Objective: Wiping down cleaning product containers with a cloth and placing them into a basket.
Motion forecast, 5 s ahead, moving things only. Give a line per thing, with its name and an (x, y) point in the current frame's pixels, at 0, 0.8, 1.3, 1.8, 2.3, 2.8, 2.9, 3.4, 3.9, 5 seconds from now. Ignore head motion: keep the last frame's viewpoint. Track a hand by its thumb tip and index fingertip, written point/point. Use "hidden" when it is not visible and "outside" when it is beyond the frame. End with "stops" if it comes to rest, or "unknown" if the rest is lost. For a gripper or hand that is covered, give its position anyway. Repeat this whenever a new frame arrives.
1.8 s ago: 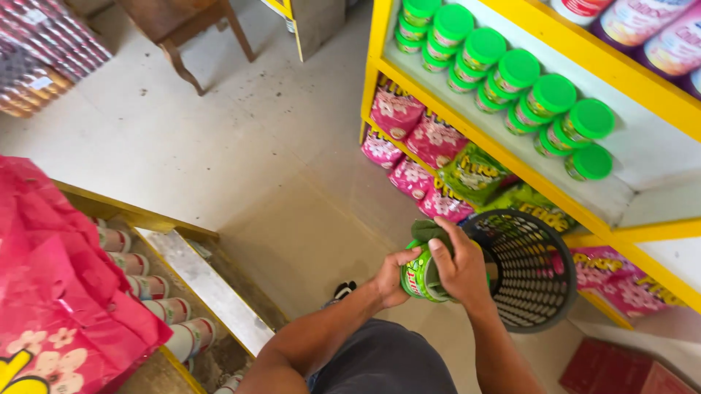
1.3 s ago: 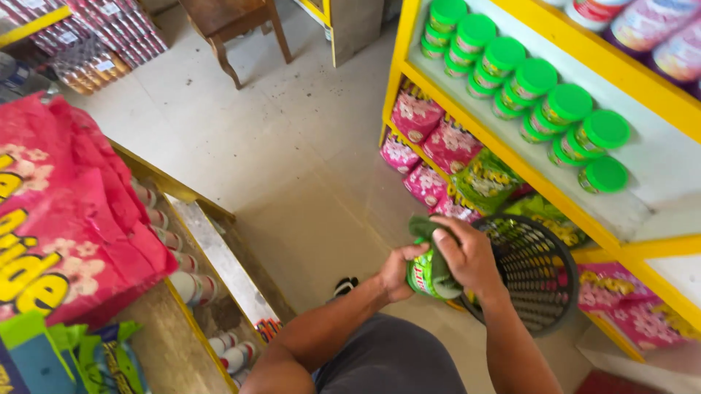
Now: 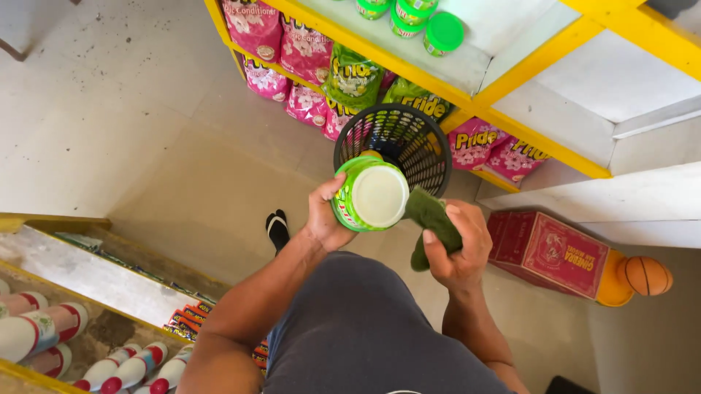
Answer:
green dishwashing paste tub: (370, 195) (378, 233) (391, 236) (394, 260) (387, 244) (392, 262) (395, 266) (402, 239) (389, 240) (306, 155)
dark green cloth: (432, 222) (425, 214) (447, 236) (431, 240) (456, 257) (444, 259) (442, 258) (474, 253) (429, 237) (338, 158)
left hand: (344, 168)/(372, 167) (360, 199)/(382, 206) (373, 217)/(398, 217) (381, 233)/(401, 244) (365, 216)/(405, 209) (386, 242)/(414, 232) (385, 246)/(405, 244) (385, 222)/(420, 205) (387, 237)/(415, 197) (274, 135)/(309, 132)
right hand: (424, 229)/(444, 206) (415, 205)/(407, 193) (434, 224)/(431, 212) (417, 229)/(407, 224) (442, 249)/(439, 238) (426, 250)/(419, 240) (423, 252)/(415, 243) (468, 243)/(480, 235) (410, 232)/(410, 224) (349, 164)/(352, 146)

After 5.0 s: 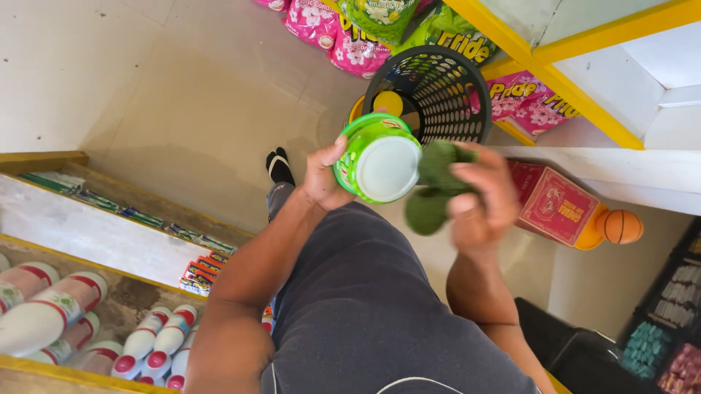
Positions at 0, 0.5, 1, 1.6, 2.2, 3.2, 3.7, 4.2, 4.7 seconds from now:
green dishwashing paste tub: (378, 159) (377, 117) (395, 177) (472, 241) (505, 271) (479, 275) (494, 250) (506, 248) (498, 249)
dark green cloth: (436, 184) (418, 146) (430, 169) (510, 227) (559, 227) (509, 266) (574, 282) (502, 292) (533, 288)
left hand: (344, 132)/(381, 128) (348, 93)/(374, 77) (398, 183)/(399, 127) (473, 245)/(475, 195) (507, 273)/(515, 227) (493, 237)/(496, 238) (483, 216)/(502, 212) (494, 220)/(508, 209) (499, 217)/(514, 212)
right hand: (456, 200)/(450, 168) (437, 103)/(415, 95) (402, 179)/(417, 136) (488, 241)/(502, 198) (591, 238)/(576, 197) (501, 283)/(501, 243) (536, 290)/(604, 275) (479, 298)/(496, 276) (512, 288)/(531, 266)

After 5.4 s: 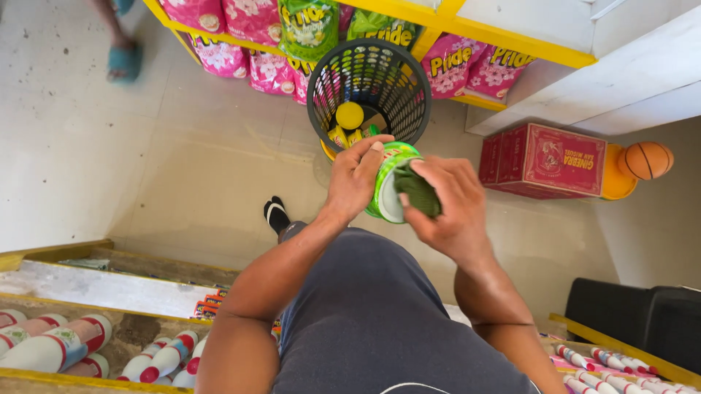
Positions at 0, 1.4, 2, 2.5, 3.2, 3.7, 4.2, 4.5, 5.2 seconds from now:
green dishwashing paste tub: (393, 181) (400, 175) (402, 209) (404, 171) (398, 168) (375, 163) (371, 174) (370, 166) (384, 159)
dark green cloth: (417, 188) (447, 190) (422, 162) (428, 182) (462, 167) (418, 204) (389, 181) (400, 204) (461, 172)
left hand: (377, 147)/(395, 138) (393, 160)/(391, 131) (382, 157)/(395, 176) (378, 132)/(391, 125) (368, 129)/(387, 124) (343, 125)/(361, 122) (359, 128)/(378, 129) (339, 130)/(355, 124) (354, 120)/(373, 116)
right hand: (402, 193)/(411, 163) (435, 186)/(445, 169) (407, 188)/(418, 154) (412, 177)/(430, 156) (443, 168)/(469, 151) (416, 213)/(414, 191) (374, 185)/(368, 164) (383, 211)/(384, 188) (459, 168)/(468, 150)

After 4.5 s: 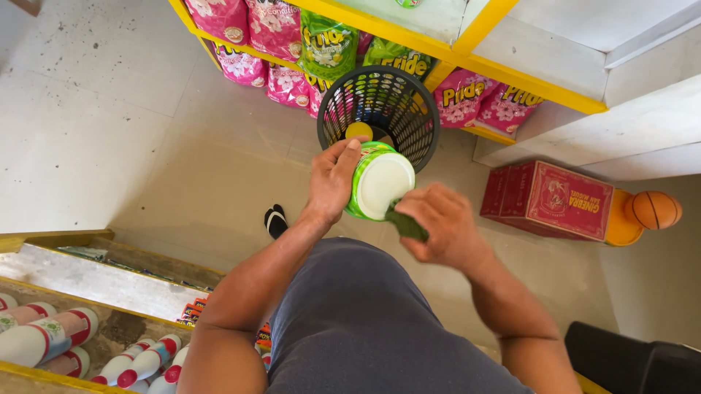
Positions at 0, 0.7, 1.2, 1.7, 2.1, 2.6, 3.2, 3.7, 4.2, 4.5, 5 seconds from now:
green dishwashing paste tub: (380, 182) (395, 176) (359, 143) (303, 132) (318, 109) (321, 106) (330, 140) (334, 96) (342, 111) (343, 114) (347, 117)
dark green cloth: (406, 222) (469, 197) (435, 176) (313, 101) (344, 134) (359, 126) (364, 123) (374, 127) (343, 156) (403, 152) (325, 121)
left hand: (354, 144)/(370, 140) (369, 136)/(388, 134) (337, 100)/(356, 103) (301, 94)/(319, 97) (298, 72)/(316, 73) (316, 95)/(333, 71) (323, 107)/(359, 103) (309, 52)/(340, 64) (326, 73)/(349, 81) (330, 70)/(354, 81) (334, 73)/(359, 85)
right hand: (389, 227)/(392, 205) (467, 193)/(478, 176) (451, 192)/(476, 174) (299, 102)/(316, 94) (336, 124)/(359, 124) (347, 118)/(366, 115) (357, 127)/(370, 114) (367, 123)/(384, 118) (335, 168)/(347, 146) (394, 156)/(411, 138) (315, 124)/(325, 101)

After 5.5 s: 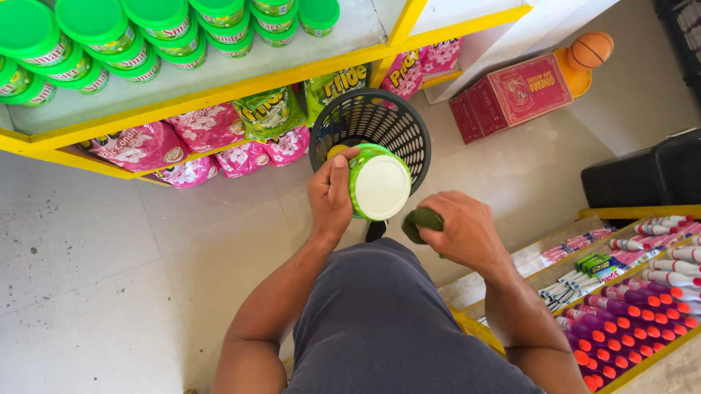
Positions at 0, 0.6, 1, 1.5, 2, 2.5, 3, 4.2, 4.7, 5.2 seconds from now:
green dishwashing paste tub: (378, 183) (372, 177) (370, 177) (362, 161) (354, 168) (373, 200) (353, 188) (380, 218) (389, 217) (405, 175)
dark green cloth: (423, 223) (370, 201) (431, 184) (405, 148) (398, 143) (437, 126) (398, 187) (390, 178) (410, 184) (451, 169)
left hand: (339, 161)/(358, 151) (349, 162)/(367, 157) (330, 152)/(352, 145) (315, 153)/(327, 138) (340, 169)/(321, 142) (338, 182)/(358, 160) (320, 185)/(328, 147) (376, 216)/(371, 181) (381, 237)/(374, 200) (407, 195)/(379, 163)
right hand: (418, 227)/(422, 213) (363, 208)/(362, 183) (414, 193)/(424, 167) (382, 161)/(395, 131) (376, 175)/(395, 141) (452, 121)/(446, 109) (392, 208)/(400, 159) (386, 206)/(381, 174) (403, 212)/(396, 174) (430, 189)/(438, 154)

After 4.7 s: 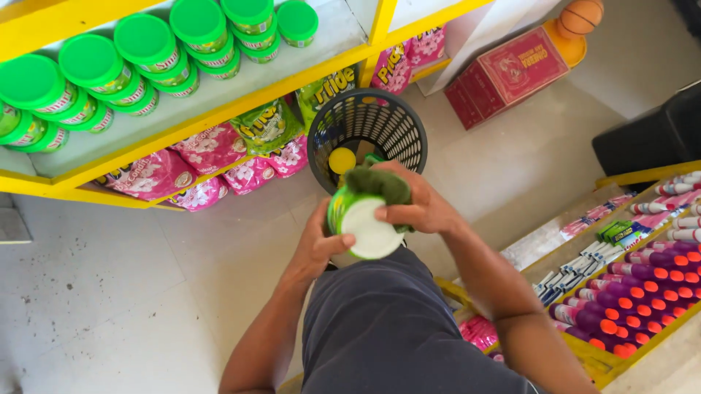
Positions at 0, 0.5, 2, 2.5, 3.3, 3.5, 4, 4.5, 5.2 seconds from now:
green dishwashing paste tub: (366, 222) (375, 178) (407, 208) (363, 239) (315, 185) (313, 194) (319, 194) (350, 182) (354, 208)
dark green cloth: (380, 187) (419, 167) (410, 162) (353, 203) (330, 202) (321, 192) (406, 206) (389, 197) (305, 233)
left hand: (360, 243)/(352, 206) (379, 199)/(351, 169) (401, 222)/(381, 193) (334, 221)/(342, 195) (275, 181)/(286, 163) (287, 181)/(298, 164) (278, 177)/(303, 166) (287, 191)/(301, 174) (328, 208)/(343, 190)
right hand: (376, 216)/(366, 179) (400, 190)/(404, 155) (412, 182)/(388, 164) (368, 228)/(337, 198) (327, 221)/(338, 176) (315, 200)/(324, 154) (452, 198)/(406, 170) (346, 215)/(391, 173) (296, 268)/(281, 253)

